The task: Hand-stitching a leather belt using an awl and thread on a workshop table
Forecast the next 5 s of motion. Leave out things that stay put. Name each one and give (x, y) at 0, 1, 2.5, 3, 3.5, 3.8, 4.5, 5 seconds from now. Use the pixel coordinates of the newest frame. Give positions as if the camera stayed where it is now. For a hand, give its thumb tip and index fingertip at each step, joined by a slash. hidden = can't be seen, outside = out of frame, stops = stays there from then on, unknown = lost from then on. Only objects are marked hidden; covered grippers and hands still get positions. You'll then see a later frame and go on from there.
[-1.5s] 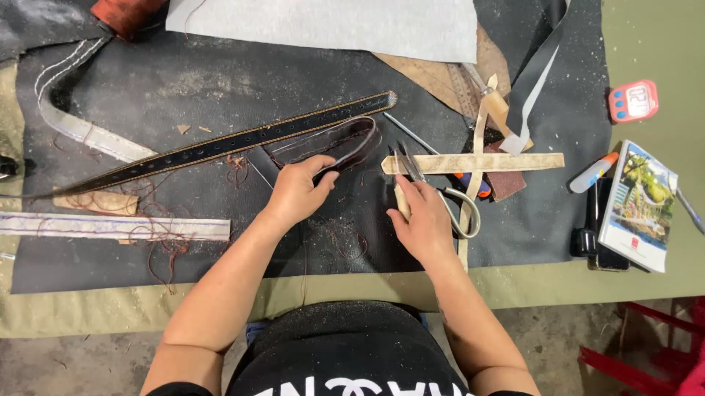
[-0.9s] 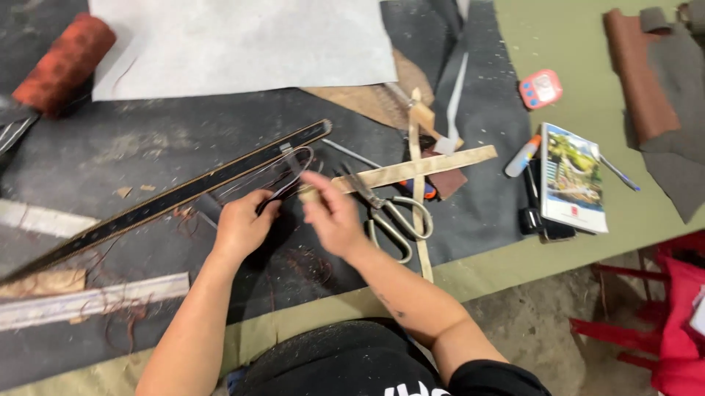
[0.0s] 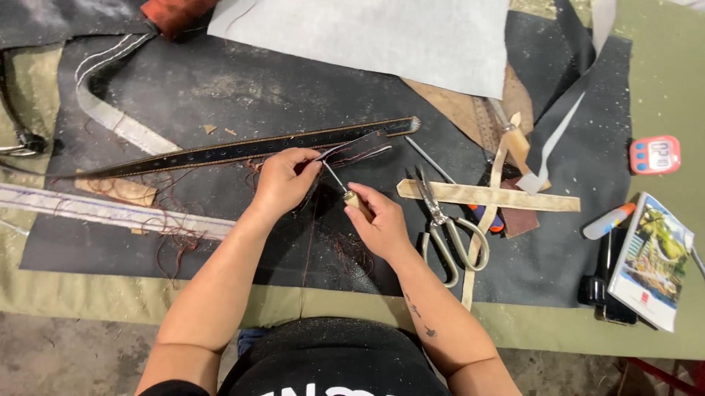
dark stitched leather strap: (344, 152) (338, 155) (349, 153) (350, 153) (347, 157) (353, 162) stops
left hand: (316, 162)/(318, 153) (316, 169)/(325, 167) (318, 163)/(326, 157) (321, 164)/(321, 164) (323, 169)/(320, 170) (326, 172)/(322, 176) (331, 174)/(328, 178) (332, 175)/(328, 183)

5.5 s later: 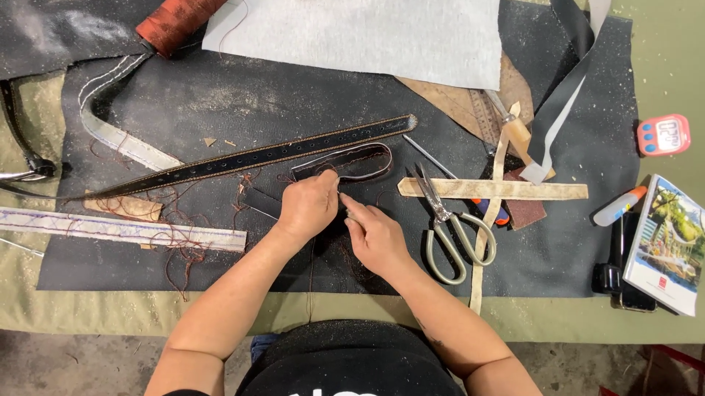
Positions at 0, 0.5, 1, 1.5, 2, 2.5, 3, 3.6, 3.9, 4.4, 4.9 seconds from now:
brown stitching thread: hidden hidden hidden hidden hidden hidden (326, 168) (336, 179) stops
left hand: (335, 183)/(329, 192) (334, 182)/(332, 189) (340, 184)/(342, 184) (342, 185)/(340, 174) (339, 186)/(342, 183) (335, 183)/(335, 184) (313, 168)/(321, 163) (331, 175)/(338, 170) (331, 179)/(338, 172) (320, 168)/(328, 168) (326, 173)/(332, 173)
right hand: (349, 220)/(342, 197) (358, 215)/(345, 195) (353, 216)/(348, 191) (357, 210)/(355, 188) (350, 213)/(352, 189) (347, 213)/(346, 183) (346, 219)/(345, 185) (349, 214)/(351, 184) (351, 210)/(349, 186) stops

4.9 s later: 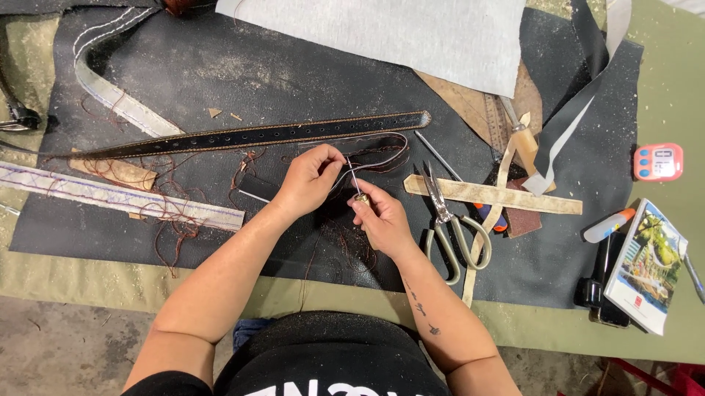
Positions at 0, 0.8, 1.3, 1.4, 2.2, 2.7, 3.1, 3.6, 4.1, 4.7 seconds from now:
wooden-handled awl: (362, 200) (363, 197) (361, 199) (362, 199) (365, 203) (364, 204) (366, 206) (364, 205) (365, 226) (366, 226)
brown stitching thread: (345, 165) hidden hidden hidden hidden (354, 175) (353, 177) (352, 170) hidden hidden
left hand: (338, 161)/(343, 162) (347, 178)/(352, 171) (348, 173)/(353, 171) (348, 173)/(353, 170) (358, 180)/(355, 171) (352, 171)/(353, 169) (352, 181)/(351, 178) (345, 168)/(349, 169) (343, 177)/(350, 177) (346, 180)/(348, 174)

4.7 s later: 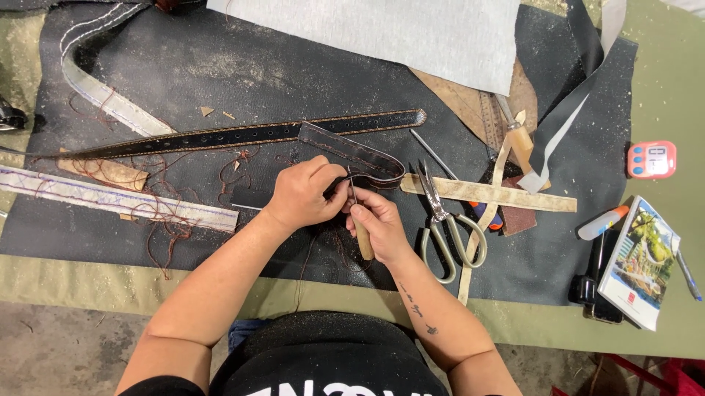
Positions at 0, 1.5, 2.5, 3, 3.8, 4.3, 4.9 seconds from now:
dark stitched leather strap: (372, 167) (372, 169) (372, 187) (373, 187) (373, 188) (368, 190) (367, 193)
wooden-handled awl: (361, 225) (359, 208) (357, 209) (360, 212) (359, 211) (358, 214) (356, 219)
left hand: (341, 180)/(343, 174) (339, 171)/(340, 172) (341, 176)/(346, 175) (347, 183)/(348, 176) (343, 180)/(348, 178) (341, 184)/(350, 183) (339, 186)/(349, 190)
right hand: (353, 208)/(346, 190) (350, 208)/(348, 188) (343, 211)/(350, 190) (346, 212)/(354, 193) (348, 213)/(352, 191) (346, 216)/(348, 209) (348, 220)/(348, 223)

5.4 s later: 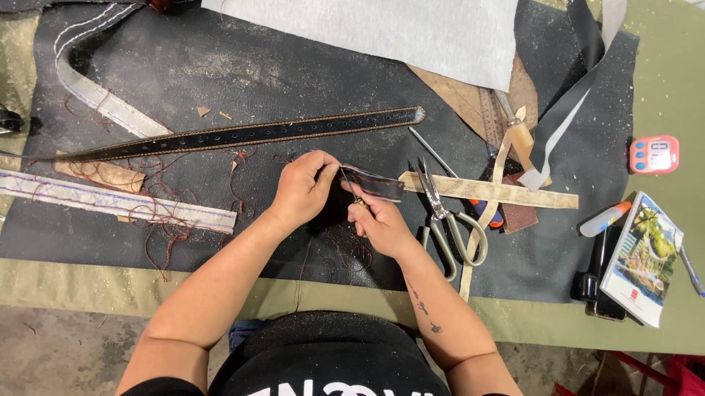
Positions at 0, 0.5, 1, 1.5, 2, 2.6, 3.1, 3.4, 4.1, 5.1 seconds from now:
dark stitched leather strap: (368, 184) (364, 171) (362, 172) (366, 169) (365, 165) (365, 165) (365, 164) (365, 164) (353, 156) (351, 163)
right hand: (354, 206)/(347, 182) (357, 207)/(345, 182) (350, 211)/(345, 178) (353, 208)/(341, 191) (351, 210)/(343, 193) (351, 211)/(343, 201) stops

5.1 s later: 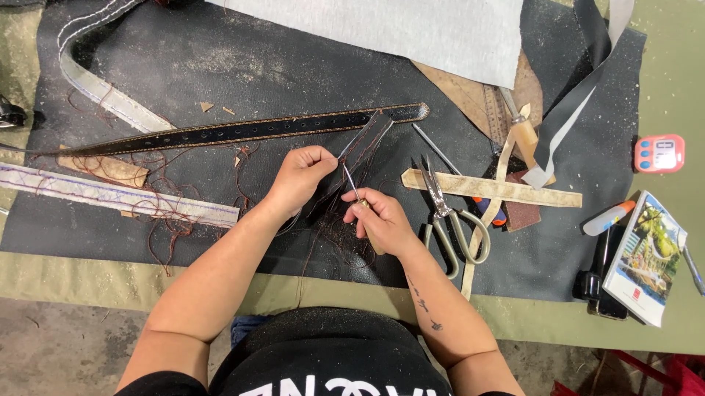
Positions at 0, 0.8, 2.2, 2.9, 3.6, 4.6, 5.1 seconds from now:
dark stitched leather strap: (355, 160) (360, 154) (364, 170) (380, 164) (377, 173) (378, 163) (355, 161)
wooden-handled awl: (362, 206) (363, 204) (383, 176) (366, 202) stops
brown stitching thread: (340, 163) (346, 165) (360, 173) (373, 180) (340, 162) (311, 155) hidden
left hand: (334, 161)/(338, 168) (337, 162)/(342, 171) (343, 170)/(349, 168) (366, 194)/(372, 177) (304, 135)/(311, 145) (365, 200)/(369, 181) (330, 164)/(338, 160)
right hand: (357, 206)/(346, 198) (357, 205)/(348, 198) (384, 183)/(383, 177) (387, 182)/(409, 150) (391, 183)/(412, 153) (389, 183)/(414, 154) (367, 194)/(392, 159)

